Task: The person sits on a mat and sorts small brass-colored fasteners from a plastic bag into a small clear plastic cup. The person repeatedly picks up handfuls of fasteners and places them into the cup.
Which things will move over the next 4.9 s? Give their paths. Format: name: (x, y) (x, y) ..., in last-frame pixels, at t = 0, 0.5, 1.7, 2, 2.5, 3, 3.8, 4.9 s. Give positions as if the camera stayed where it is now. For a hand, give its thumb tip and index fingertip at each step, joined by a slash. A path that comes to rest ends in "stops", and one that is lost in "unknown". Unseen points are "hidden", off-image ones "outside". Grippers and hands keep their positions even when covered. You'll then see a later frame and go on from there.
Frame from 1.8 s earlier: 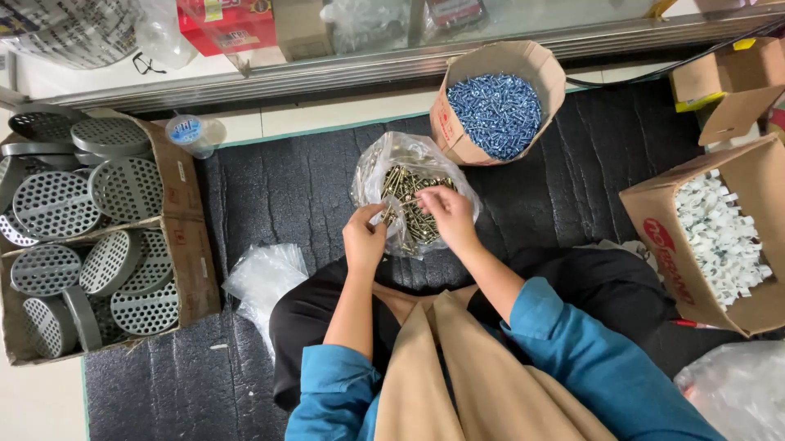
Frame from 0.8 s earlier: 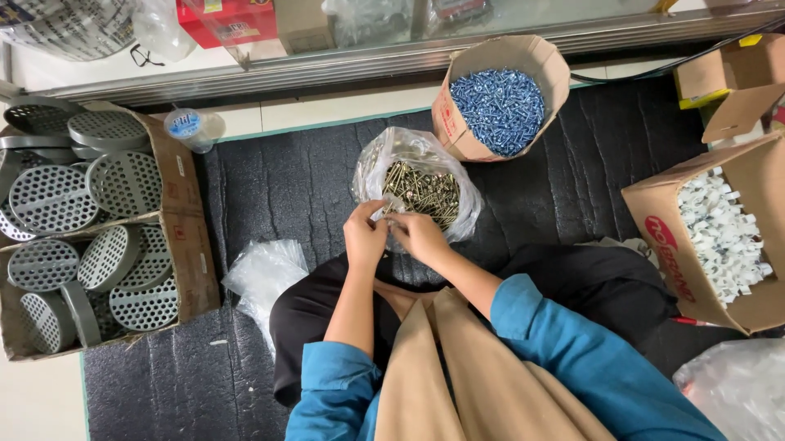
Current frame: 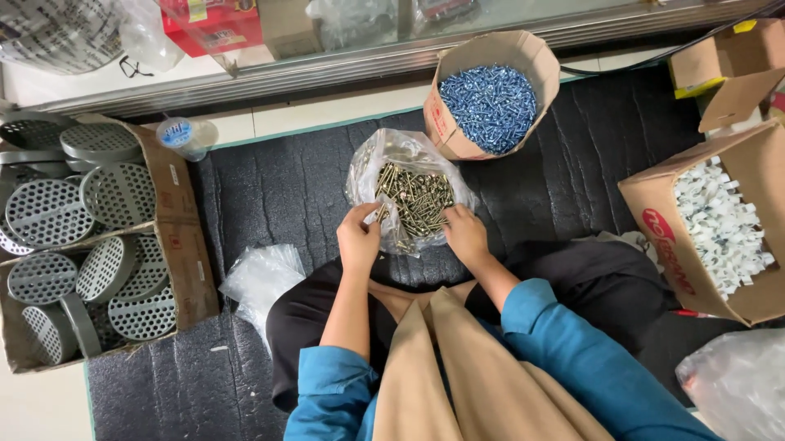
brass screw: (444, 220) (456, 210) (381, 214) (380, 215) hidden hidden hidden hidden
right hand: (444, 228)/(443, 216) (446, 209)/(448, 203) (381, 221)/(381, 219) (380, 225)/(379, 222) (408, 210)/(402, 198) (446, 225)/(444, 216) (445, 224)/(444, 221) (422, 203)/(421, 204)

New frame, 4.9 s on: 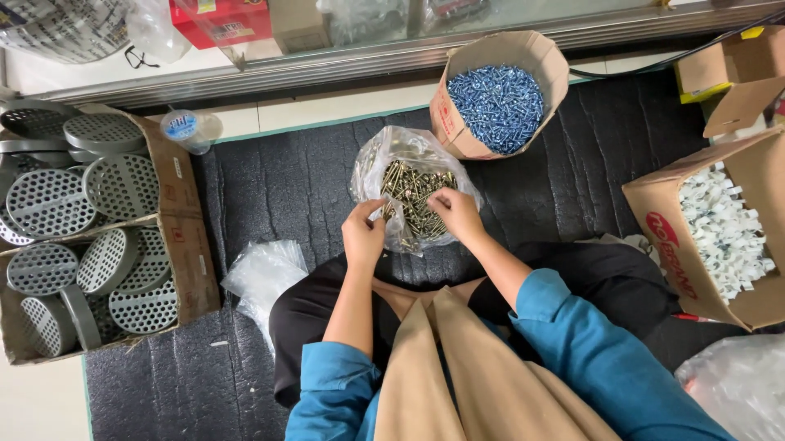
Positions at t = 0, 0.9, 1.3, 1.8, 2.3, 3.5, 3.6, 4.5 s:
brass screw: (437, 202) (391, 213) hidden hidden hidden hidden hidden hidden
right hand: (427, 201)/(426, 202) (389, 218)/(385, 212) (404, 214)/(393, 196) (437, 207)/(431, 203) (435, 217)/(434, 215) (401, 204)/(401, 198) (395, 210)/(392, 205) (397, 213)/(393, 211)

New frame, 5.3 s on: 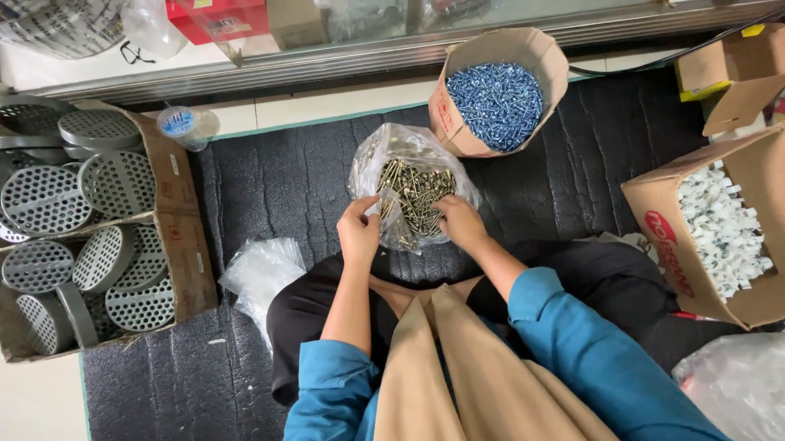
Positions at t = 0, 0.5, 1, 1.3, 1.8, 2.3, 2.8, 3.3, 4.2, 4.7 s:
brass screw: hidden hidden (430, 188) (395, 192) (383, 213) hidden hidden hidden hidden hidden
brass screw: hidden hidden hidden hidden hidden hidden hidden hidden (420, 205) (435, 190)
right hand: (442, 219)/(432, 207) (439, 220)/(436, 218) (428, 192)/(432, 183) (400, 192)/(401, 180) (382, 214)/(382, 214) (399, 220)/(397, 195) (400, 221)/(398, 205) (429, 212)/(419, 203) (419, 207)/(417, 201) (438, 188)/(438, 185)

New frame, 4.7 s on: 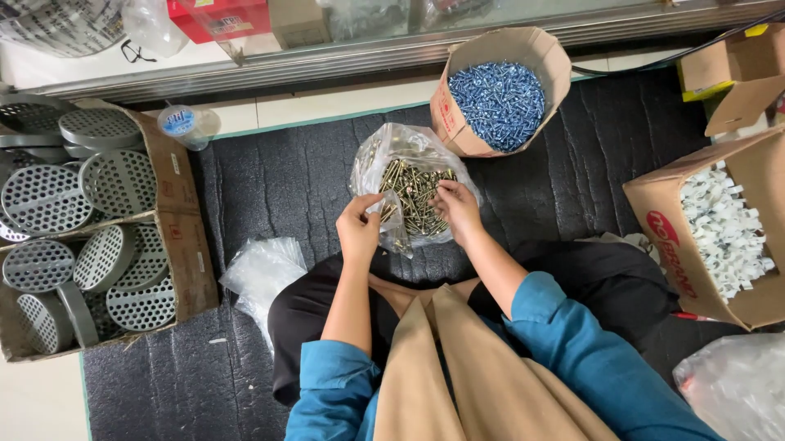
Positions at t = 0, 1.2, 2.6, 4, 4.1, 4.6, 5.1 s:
brass screw: (437, 190) (386, 213) hidden hidden hidden hidden hidden
brass screw: hidden hidden (422, 214) (381, 216) (381, 217) hidden hidden
right hand: (440, 188)/(440, 185) (388, 219)/(383, 223) (424, 218)/(421, 210) (385, 216)/(381, 212) (383, 219)/(382, 213) (392, 218)/(390, 219) (430, 191)/(420, 180)

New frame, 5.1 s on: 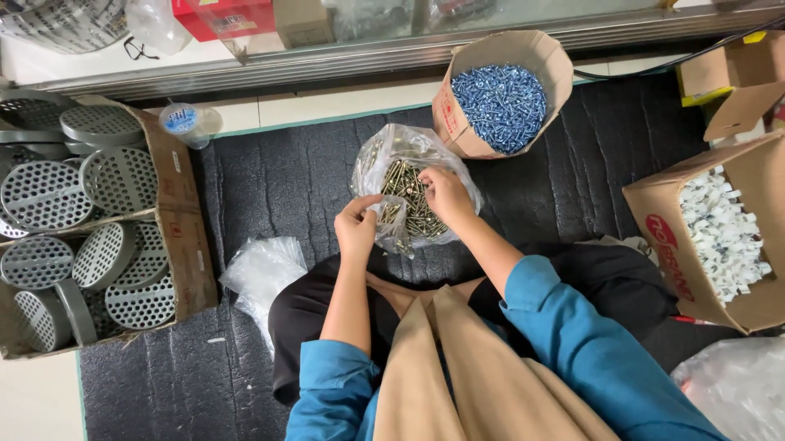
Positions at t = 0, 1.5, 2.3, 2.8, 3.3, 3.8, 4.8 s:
right hand: (430, 191)/(421, 180) (398, 208)/(386, 198) (396, 211)/(382, 205) (435, 192)/(427, 177) (418, 200)/(408, 191) (420, 211)/(421, 208) (445, 183)/(451, 178)

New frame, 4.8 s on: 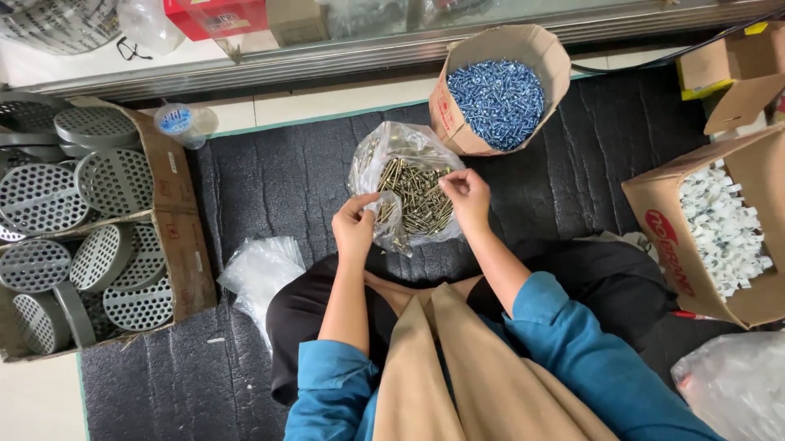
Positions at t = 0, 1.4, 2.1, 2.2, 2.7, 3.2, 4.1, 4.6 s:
brass screw: (443, 181) (388, 203) hidden hidden hidden hidden hidden hidden
brass screw: hidden hidden hidden hidden (427, 221) (424, 205) hidden hidden
left hand: (369, 218)/(378, 193) (367, 219)/(376, 193) (361, 215)/(367, 190) (362, 215)/(369, 190) (364, 216)/(370, 190) (365, 215)/(370, 190) (363, 216)/(368, 191) (359, 218)/(362, 187)
right hand: (442, 182)/(448, 177) (395, 211)/(393, 208) (422, 187)/(419, 183) (426, 202)/(422, 198) (427, 223)/(429, 213) (422, 215)/(421, 200) (390, 225)/(376, 209) (397, 223)/(399, 225)

